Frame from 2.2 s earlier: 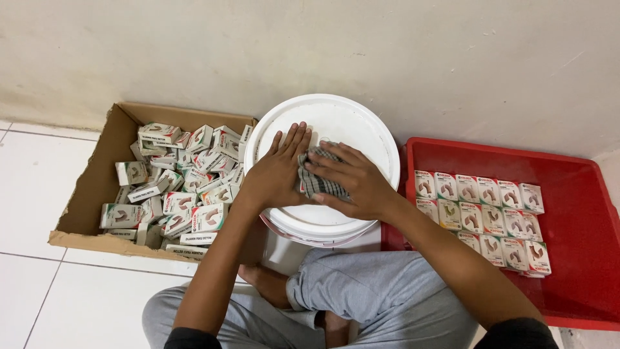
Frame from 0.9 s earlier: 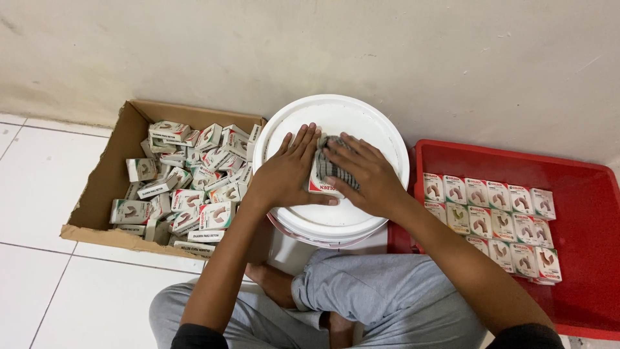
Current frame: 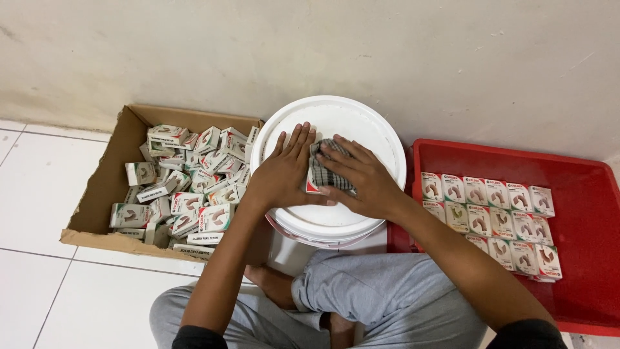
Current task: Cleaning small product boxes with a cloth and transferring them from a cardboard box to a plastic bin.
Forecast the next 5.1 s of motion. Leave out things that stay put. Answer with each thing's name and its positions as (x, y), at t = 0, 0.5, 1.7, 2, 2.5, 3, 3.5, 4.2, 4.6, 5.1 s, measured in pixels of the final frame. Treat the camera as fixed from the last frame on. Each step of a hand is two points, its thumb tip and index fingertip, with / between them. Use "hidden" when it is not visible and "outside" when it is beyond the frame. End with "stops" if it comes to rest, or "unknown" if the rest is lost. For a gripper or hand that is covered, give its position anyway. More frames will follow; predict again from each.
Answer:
gray checkered cloth: (329, 167) (336, 158) (332, 163) (331, 165) (334, 160) (326, 182) (326, 174) (326, 175) (333, 160) (325, 178)
right hand: (323, 189)/(315, 160) (328, 179)/(324, 149) (323, 188)/(318, 155) (320, 194)/(318, 156) (325, 181)/(320, 151) (321, 205)/(311, 179) (323, 194)/(312, 171) (323, 195)/(313, 171) (329, 176)/(322, 149) (321, 196)/(312, 172)

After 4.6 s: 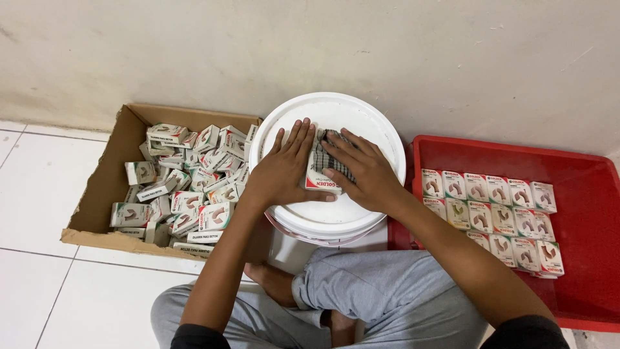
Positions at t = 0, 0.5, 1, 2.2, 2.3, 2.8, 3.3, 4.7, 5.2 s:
gray checkered cloth: (332, 157) (324, 176) (326, 169) (334, 158) (331, 164) (335, 161) (330, 182) (363, 140) (369, 146)
small white Golden product box: (322, 172) (316, 176) (311, 180) (322, 172) (318, 174) (320, 173) hidden (326, 171) (324, 171)
left hand: (330, 200)/(314, 127) (315, 195)/(313, 127) (325, 199)/(313, 129) (330, 200)/(313, 131) (327, 199)/(313, 131) (328, 198)/(313, 131) (310, 196)/(314, 131) (331, 203)/(313, 138) (330, 202)/(313, 139)
right hand: (328, 174)/(321, 147) (320, 194)/(311, 170) (322, 189)/(314, 162) (326, 177)/(322, 148) (323, 185)/(316, 157) (324, 181)/(320, 150) (319, 204)/(310, 176) (359, 151)/(358, 131) (335, 181)/(337, 139)

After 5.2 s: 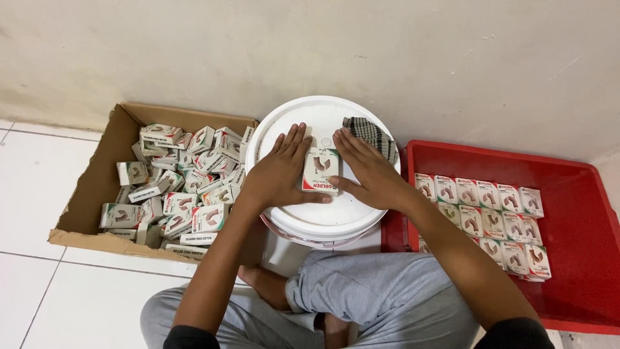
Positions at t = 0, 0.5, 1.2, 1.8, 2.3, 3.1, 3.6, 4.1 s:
left hand: (327, 201)/(309, 140) (322, 205)/(308, 139) (302, 207)/(303, 137) (304, 198)/(311, 125) (304, 208)/(314, 132) (307, 175)/(290, 164) (313, 195)/(295, 152) (316, 214)/(310, 135)
right hand: (332, 180)/(334, 139) (328, 202)/(336, 140) (327, 203)/(333, 141) (327, 194)/(333, 130) (341, 172)/(331, 141) (338, 174)/(338, 186) (329, 189)/(337, 154) (348, 188)/(343, 153)

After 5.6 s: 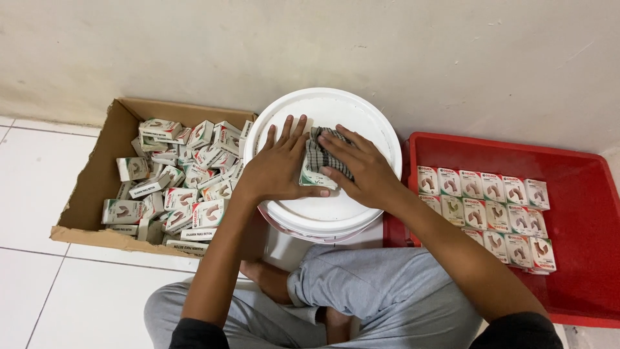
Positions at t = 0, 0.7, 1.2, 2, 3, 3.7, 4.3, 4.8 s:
gray checkered cloth: (327, 153) (330, 150) (321, 165) (327, 153) (325, 166) (322, 174) (346, 139) (365, 134)
left hand: (325, 196)/(310, 133) (326, 194)/(310, 131) (315, 193)/(311, 129) (324, 194)/(310, 130) (320, 194)/(311, 130) (312, 195)/(311, 126) (327, 198)/(312, 137) (317, 206)/(303, 142)
right hand: (325, 172)/(317, 145) (327, 168)/(320, 140) (320, 185)/(310, 156) (324, 174)/(316, 144) (323, 187)/(314, 157) (320, 196)/(309, 167) (343, 149)/(343, 132) (341, 155)/(335, 137)

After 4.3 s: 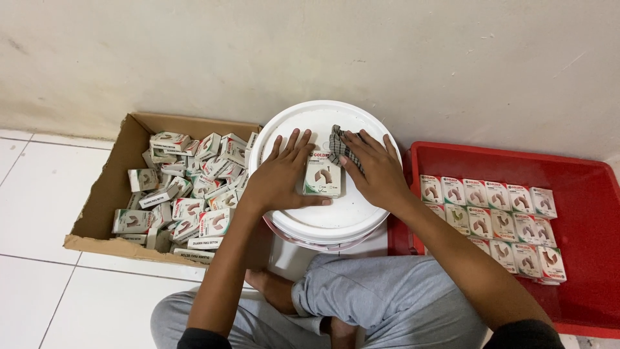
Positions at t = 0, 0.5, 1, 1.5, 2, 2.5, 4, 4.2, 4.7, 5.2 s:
gray checkered cloth: (347, 147) (365, 142) (358, 143) stops
small white Golden product box: (323, 174) (315, 179) (314, 178) (351, 167) (514, 167) (542, 199) (462, 202) (463, 199) (476, 200) (496, 199)
left hand: (328, 204)/(313, 145) (318, 212)/(304, 151) (314, 207)/(292, 155) (349, 196)/(323, 132) (489, 195)/(488, 128) (522, 221)/(519, 173) (457, 220)/(444, 187) (458, 215)/(446, 183) (470, 216)/(460, 185) (491, 216)/(480, 184)
right hand: (343, 157)/(343, 141) (341, 163)/(335, 145) (316, 206)/(332, 155) (353, 198)/(374, 132) (497, 196)/(546, 146) (533, 219)/(572, 190) (460, 220)/(471, 197) (461, 216)/(472, 195) (471, 215)/(483, 197) (488, 214)/(506, 198)

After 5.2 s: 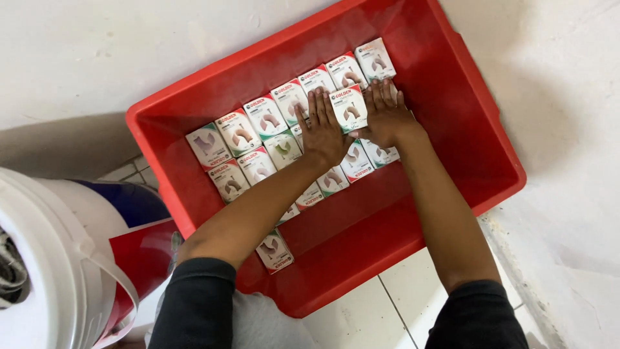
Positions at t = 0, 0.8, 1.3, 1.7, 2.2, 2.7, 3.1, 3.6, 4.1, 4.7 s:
small white Golden product box: (350, 109) (385, 88) (391, 87) (393, 87) (398, 101) (398, 101) (398, 101) (398, 101) (398, 101) hidden
left hand: (354, 133)/(325, 96) (393, 108)/(364, 76) (392, 104)/(379, 69) (393, 108)/(379, 66) (365, 119)/(364, 60) (218, 206)/(190, 102) unknown
right hand: (352, 131)/(370, 91) (397, 112)/(409, 60) (394, 108)/(409, 56) (397, 115)/(406, 66) (371, 126)/(389, 56) (227, 185)/(222, 107) unknown

